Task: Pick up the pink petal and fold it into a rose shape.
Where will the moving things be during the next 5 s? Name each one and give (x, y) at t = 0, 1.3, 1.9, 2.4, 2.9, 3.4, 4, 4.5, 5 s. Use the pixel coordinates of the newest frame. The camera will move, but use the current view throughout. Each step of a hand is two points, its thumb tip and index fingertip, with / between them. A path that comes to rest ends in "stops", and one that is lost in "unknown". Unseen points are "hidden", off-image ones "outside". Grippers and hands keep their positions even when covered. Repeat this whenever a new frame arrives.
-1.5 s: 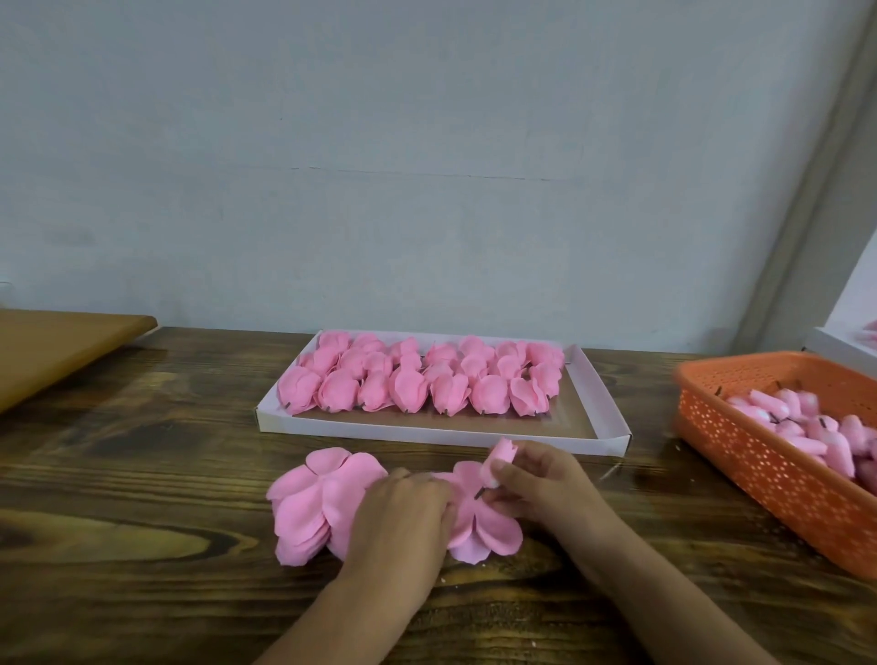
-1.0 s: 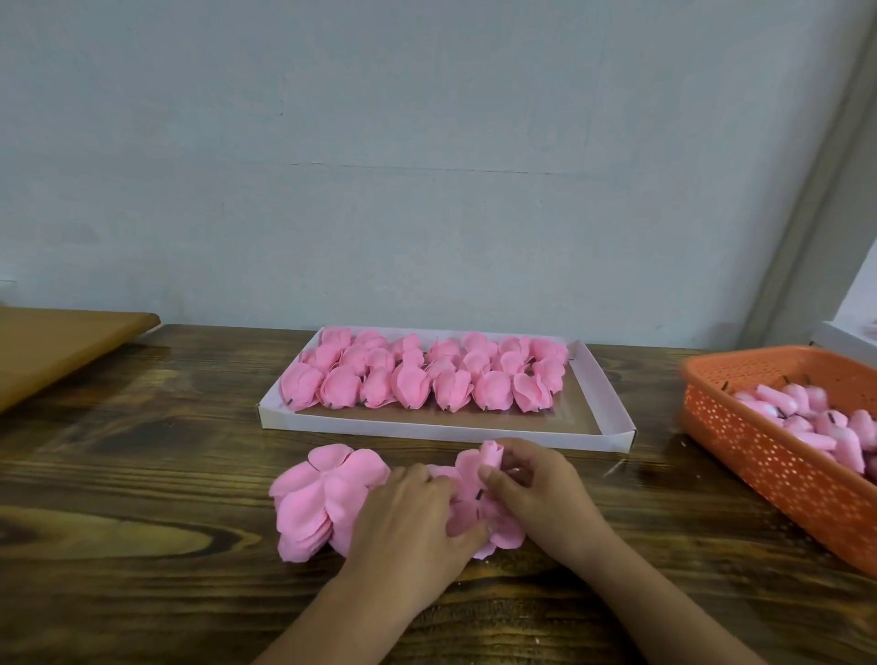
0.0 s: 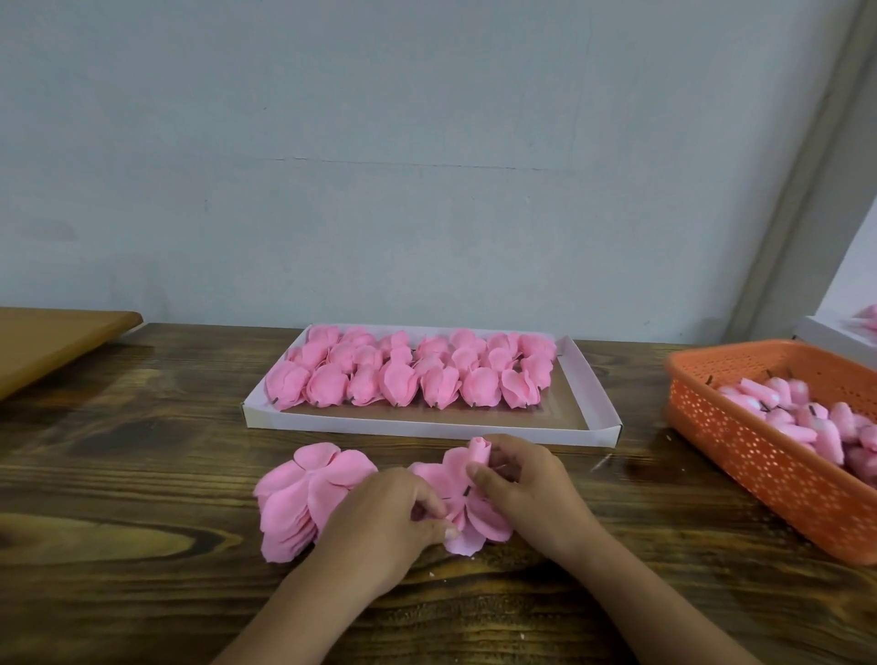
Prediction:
pink rose bud: (478, 452) (483, 442) (468, 444) (473, 437) (473, 441) (490, 437) (493, 434) (494, 434) (487, 439)
pink five-lobed petal sheet: (458, 496) (456, 470) (453, 470) (459, 469) (464, 468) (465, 463) (474, 451) (469, 447) (467, 445)
left hand: (464, 521)/(459, 535) (468, 448)/(446, 431) (443, 439)/(473, 447) (454, 450)/(462, 441) (456, 449)/(465, 449) (454, 458)/(449, 411) (454, 459)/(452, 429) (467, 442)/(459, 435) (462, 451)/(457, 436)
right hand: (471, 464)/(461, 452) (473, 449)/(461, 448) (464, 455)/(453, 435) (469, 454)/(480, 402) (465, 457)/(464, 435) (481, 452)/(478, 430) (478, 449)/(482, 424) (482, 449)/(484, 424) (471, 454)/(475, 434)

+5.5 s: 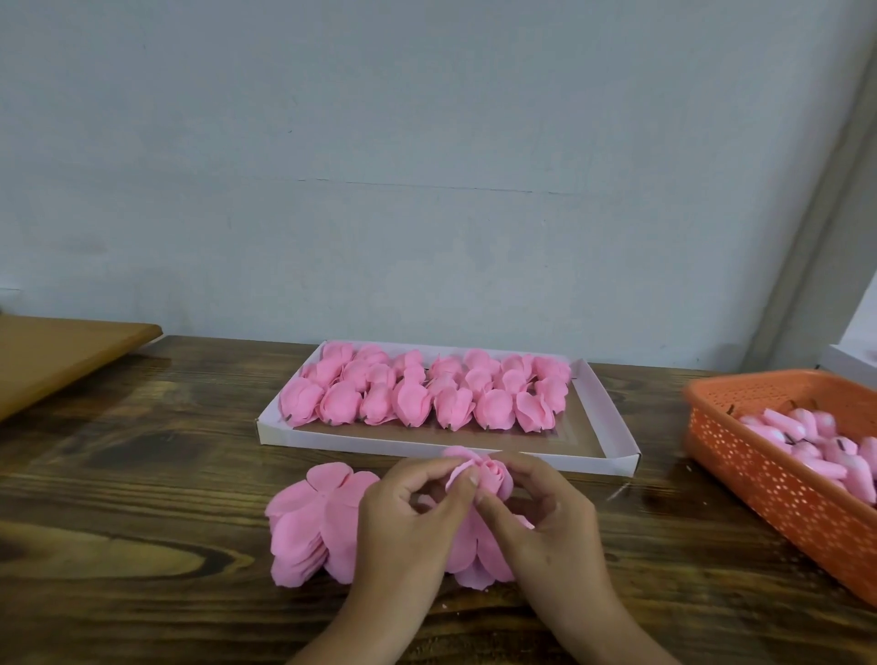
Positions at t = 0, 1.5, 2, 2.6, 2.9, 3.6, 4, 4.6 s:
pink rose bud: (489, 477) (498, 472) (499, 470) (498, 463) (490, 473) (442, 444) (447, 446) (479, 463)
pink five-lobed petal sheet: (474, 479) (481, 469) (480, 470) (490, 476) (486, 484) (451, 485) (452, 473) (487, 476)
left hand: (478, 471)/(478, 456) (471, 464)/(490, 486) (485, 472)/(471, 460) (465, 474)/(491, 454) (478, 488)/(482, 477) (443, 445)/(448, 470) (451, 454)/(456, 448) (484, 475)/(486, 459)
right hand: (471, 489)/(475, 459) (484, 481)/(481, 464) (484, 484)/(474, 464) (501, 469)/(475, 469) (488, 472)/(467, 462) (484, 545)/(463, 474) (472, 497)/(453, 483) (504, 465)/(482, 482)

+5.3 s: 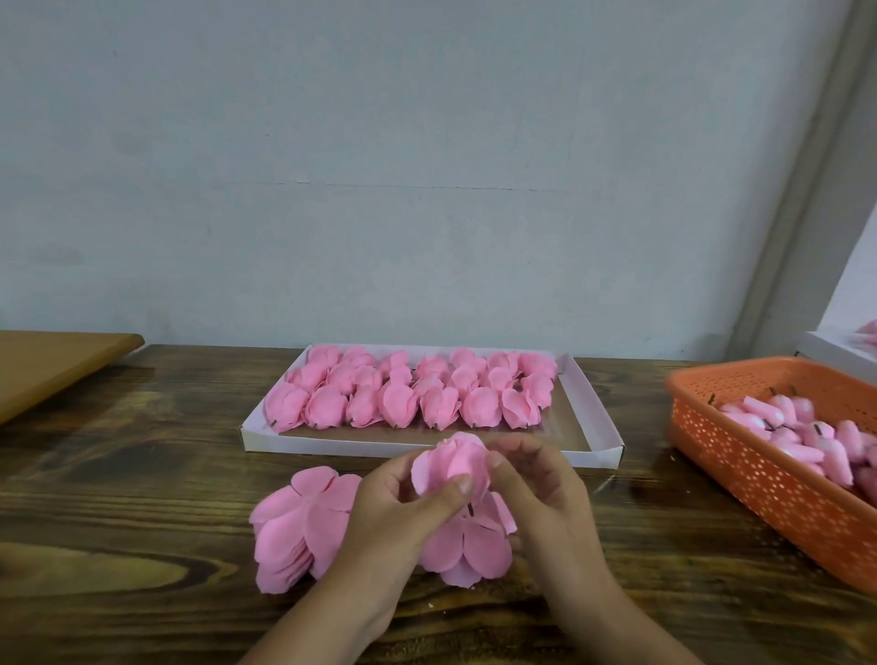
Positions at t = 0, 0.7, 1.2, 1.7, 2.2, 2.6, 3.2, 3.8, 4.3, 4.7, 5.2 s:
pink rose bud: (462, 463) (448, 457) (464, 484) (456, 469) (462, 466) (477, 460) (449, 491) (421, 497) (423, 501) (425, 510) (422, 510)
pink five-lobed petal sheet: (452, 472) (452, 473) (459, 491) (449, 476) (457, 475) (473, 467) (449, 499) (431, 508) (430, 512) (432, 520) (429, 519)
left hand: (478, 479)/(469, 456) (458, 473)/(456, 458) (490, 485)/(490, 463) (469, 487)/(479, 468) (484, 488)/(482, 465) (472, 487)/(472, 429) (510, 524)/(503, 469) (447, 444)/(475, 483) (444, 445)/(458, 493) (446, 447)/(446, 502) (456, 440)/(465, 501)
right hand: (482, 458)/(482, 447) (501, 470)/(509, 444) (492, 472)/(497, 446) (479, 485)/(472, 465) (473, 477)/(450, 460) (491, 468)/(465, 454) (464, 504)/(417, 492) (421, 529)/(416, 567) (430, 527)/(430, 577) (433, 551)/(431, 588) (410, 532)/(411, 543)

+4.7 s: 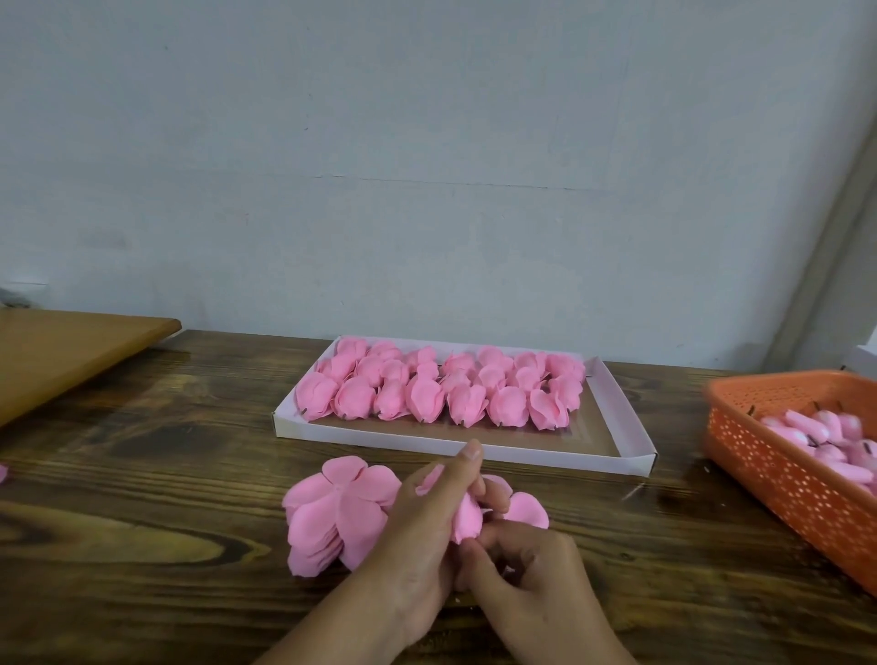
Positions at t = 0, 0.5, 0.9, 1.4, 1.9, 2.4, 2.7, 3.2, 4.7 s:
pink rose bud: (458, 506) (457, 506) (445, 504) (426, 485) (425, 484) (436, 490) (440, 490) (446, 495) (463, 490)
pink five-lobed petal sheet: (465, 517) (464, 516) (449, 509) (429, 490) (428, 488) (441, 495) (446, 495) (454, 502) hidden
pink five-lobed petal sheet: (515, 507) (515, 507) (515, 507) (490, 523) (495, 522) (477, 534) (476, 539) (481, 531) (483, 514)
left hand: (482, 445)/(480, 499) (494, 438)/(499, 500) (456, 429)/(469, 491) (425, 415)/(448, 434) (426, 416)/(441, 429) (442, 424)/(464, 469) (444, 425)/(472, 471) (460, 433)/(482, 482) (482, 453)/(493, 437)
right hand: (463, 548)/(461, 584) (444, 526)/(443, 538) (468, 508)/(453, 528) (516, 533)/(521, 517) (522, 496)/(520, 503) (506, 509)/(476, 513) (490, 526)/(458, 512) (487, 508)/(453, 495) (488, 512)/(462, 483)

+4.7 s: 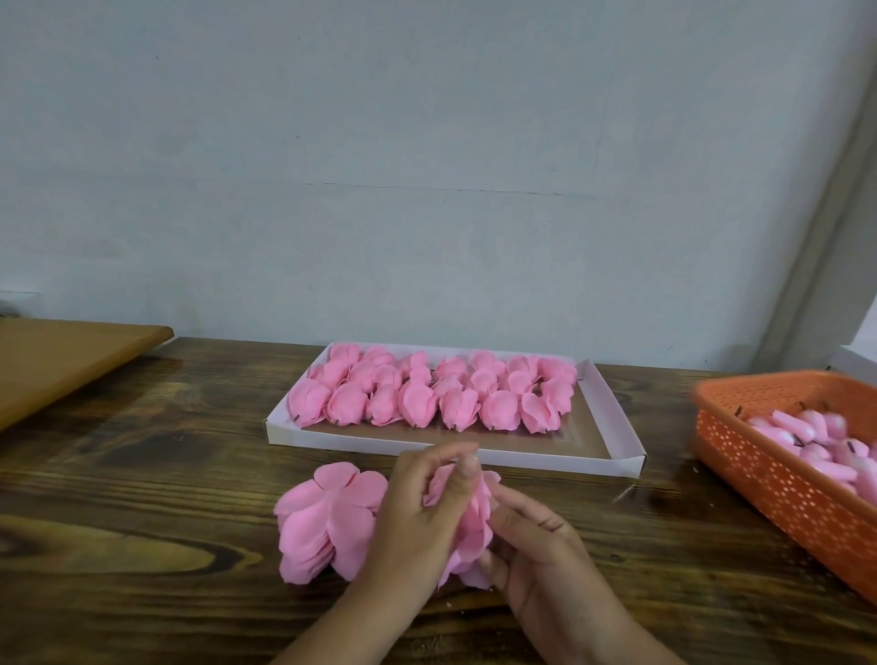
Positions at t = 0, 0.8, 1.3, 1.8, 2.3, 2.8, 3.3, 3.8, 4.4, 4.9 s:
pink rose bud: (452, 495) (473, 486) (476, 486) (477, 477) (488, 486) (467, 464) (466, 468) (474, 472) (490, 493) (482, 489)
pink five-lobed petal sheet: (470, 518) (490, 501) (484, 498) (484, 490) (491, 493) (488, 471) (482, 469) (487, 482) (496, 500) (485, 497)
left hand: (471, 458)/(482, 442) (487, 492)/(493, 470) (491, 492)/(471, 431) (480, 482)/(484, 465) (494, 496)/(490, 472) (462, 463)/(477, 448) (463, 466)/(479, 451) (468, 470)/(490, 458) (484, 488)/(494, 480) (476, 483)/(485, 476)
right hand: (476, 516)/(452, 488) (488, 500)/(482, 478) (501, 498)/(485, 469) (499, 500)/(489, 463) (498, 499)/(498, 472) (511, 483)/(499, 467) (522, 505)/(483, 475) (471, 521)/(460, 488) (483, 513)/(499, 458) (482, 517)/(468, 509)

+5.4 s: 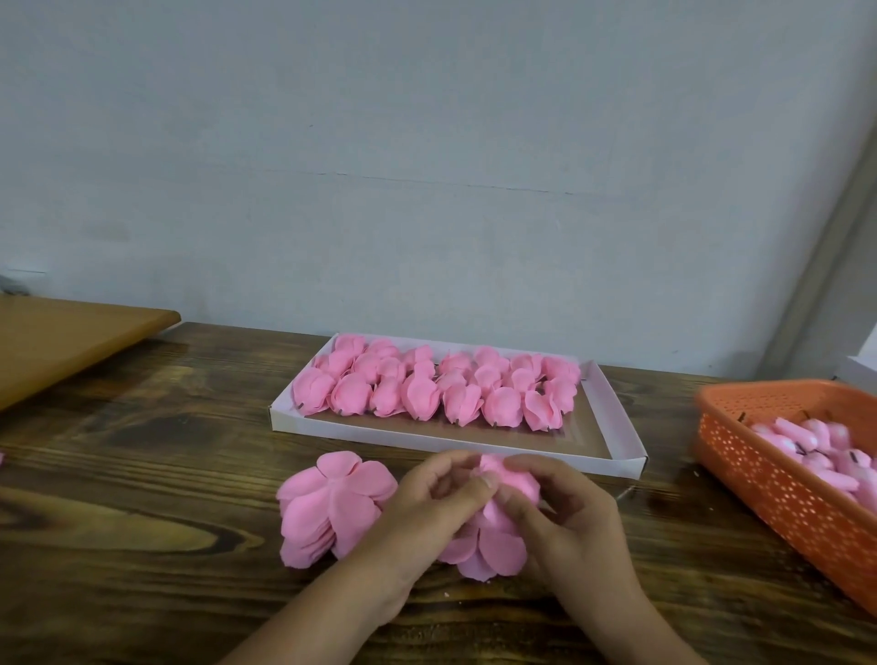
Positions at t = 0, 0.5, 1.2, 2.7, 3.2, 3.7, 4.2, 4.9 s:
pink rose bud: (504, 490) (496, 517) (489, 492) (464, 483) (446, 478) (443, 508) (447, 519) (447, 527)
pink five-lobed petal sheet: (508, 495) (503, 529) (493, 503) (462, 497) (449, 489) (444, 517) (450, 526) (447, 534)
left hand: (495, 471)/(494, 452) (511, 514)/(513, 485) (487, 485)/(495, 467) (530, 510)/(519, 476) (500, 473)/(500, 493) (496, 458)/(453, 480) (461, 448)/(455, 488) (469, 445)/(461, 468)
right hand: (498, 497)/(497, 467) (499, 500)/(492, 496) (496, 501)/(493, 468) (484, 506)/(451, 470) (461, 525)/(454, 533) (444, 552)/(449, 582) (423, 560)/(444, 519) (436, 543)/(445, 531)

